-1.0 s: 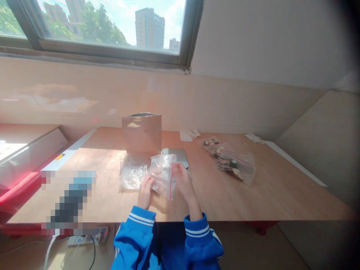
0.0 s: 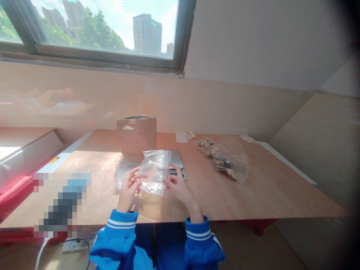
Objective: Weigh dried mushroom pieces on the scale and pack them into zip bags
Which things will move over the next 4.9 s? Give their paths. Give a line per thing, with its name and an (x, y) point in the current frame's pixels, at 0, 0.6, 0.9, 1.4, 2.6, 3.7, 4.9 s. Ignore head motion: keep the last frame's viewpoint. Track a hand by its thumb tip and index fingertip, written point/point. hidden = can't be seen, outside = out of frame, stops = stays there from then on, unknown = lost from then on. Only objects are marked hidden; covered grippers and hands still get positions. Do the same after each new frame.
clear zip bag with red seal: (155, 172) (129, 169) (127, 176) stops
clear zip bag for mushroom slices: (232, 165) (232, 165) (230, 165) (225, 170) (152, 189) (154, 188) (156, 183)
left hand: (143, 178)/(141, 169) (117, 178)/(109, 165) (117, 180)/(121, 171) (120, 176)/(121, 168) (151, 176)/(148, 184) (155, 177)/(156, 182) unknown
right hand: (164, 179)/(168, 166) (211, 176)/(210, 171) (222, 177)/(217, 173) (228, 180)/(228, 173) (163, 173)/(165, 174) (155, 180)/(161, 188) (177, 177)/(176, 183)

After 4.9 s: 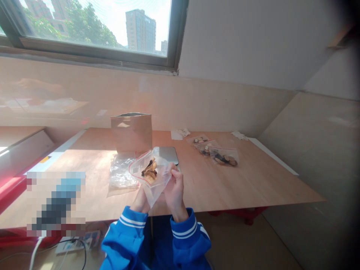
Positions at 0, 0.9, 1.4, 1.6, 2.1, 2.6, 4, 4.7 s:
clear zip bag for mushroom slices: (151, 175) (151, 178) (151, 180) (151, 179) (149, 178) hidden (135, 169) (134, 170)
tan and black dried mushroom slices: hidden hidden hidden hidden (152, 178) (157, 165) (136, 115) (136, 114)
right hand: (171, 171)/(171, 177) (155, 176)/(152, 166) (149, 177)/(151, 168) (148, 178)/(152, 168) (147, 181)/(147, 171) (155, 170)/(159, 159) (139, 120)/(132, 114) (134, 118)/(132, 114)

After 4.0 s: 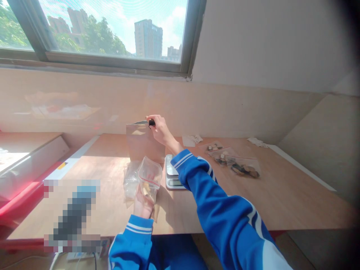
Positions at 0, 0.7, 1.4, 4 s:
tan and black dried mushroom slices: (151, 122) (152, 122) (150, 127) (146, 134)
right hand: (154, 127)/(147, 121) (151, 126)/(148, 121) (149, 133)/(145, 128) (147, 138)/(143, 130)

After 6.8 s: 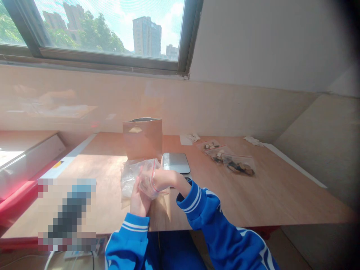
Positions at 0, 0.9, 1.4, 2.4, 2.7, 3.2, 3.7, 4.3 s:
clear zip bag for mushroom slices: (147, 178) (147, 178) (145, 180) (144, 182) (143, 183) (142, 184) (143, 184) (149, 184)
brown dried mushroom slices: (144, 184) (152, 157) (157, 112) (150, 112) (143, 113) (139, 124) (141, 123) hidden
left hand: (140, 177)/(141, 167) (137, 180)/(140, 170) (136, 182)/(141, 170) (137, 182)/(141, 170) (138, 182)/(141, 170) (137, 180)/(140, 170) (136, 181)/(141, 173) (143, 178)/(147, 171)

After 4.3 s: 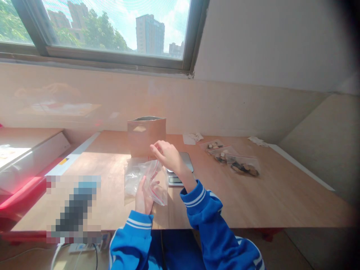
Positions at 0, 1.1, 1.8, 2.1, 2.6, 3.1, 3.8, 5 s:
clear zip bag for mushroom slices: (154, 181) (157, 172) (155, 173) (150, 180) stops
clear zip bag for mushroom slices: (244, 166) (244, 166) (245, 165) (245, 175) (199, 186) (180, 188) (181, 191) (190, 183)
left hand: (147, 176)/(150, 170) (135, 169)/(132, 166) (145, 165)/(142, 159) (148, 177)/(146, 171) (172, 182)/(173, 186) (165, 173)/(166, 181) (174, 178)/(172, 186) (172, 176)/(184, 174)
right hand: (151, 148)/(154, 152) (194, 174)/(193, 167) (236, 170)/(237, 168) (252, 177)/(257, 177) (201, 166)/(197, 166) (170, 181)/(176, 191) (173, 184)/(174, 197) (204, 174)/(198, 186)

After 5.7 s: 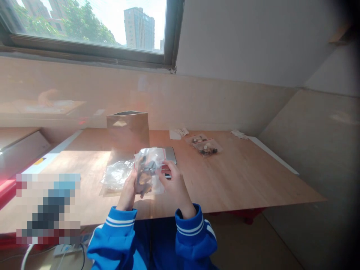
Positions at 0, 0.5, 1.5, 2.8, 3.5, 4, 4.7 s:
clear zip bag for mushroom slices: (149, 171) (148, 173) (134, 168) (123, 170) stops
brown paper pouch: (128, 132) (128, 132) (128, 132) (128, 132) (124, 138) (123, 138) (124, 131)
bunch of tan dried mushroom slices: hidden (156, 174) (161, 162) (129, 104) (118, 118) (114, 121) (115, 112)
left hand: (139, 169)/(146, 172) (144, 173)/(147, 170) (124, 171)/(133, 165) (120, 176)/(129, 172) (121, 176)/(125, 171) (122, 176)/(125, 170) (124, 173)/(128, 168)
right hand: (157, 171)/(156, 163) (147, 177)/(147, 163) (159, 164)/(161, 155) (129, 107)/(126, 99) (119, 120)/(118, 117) (120, 122)/(115, 122) (128, 161)/(124, 166)

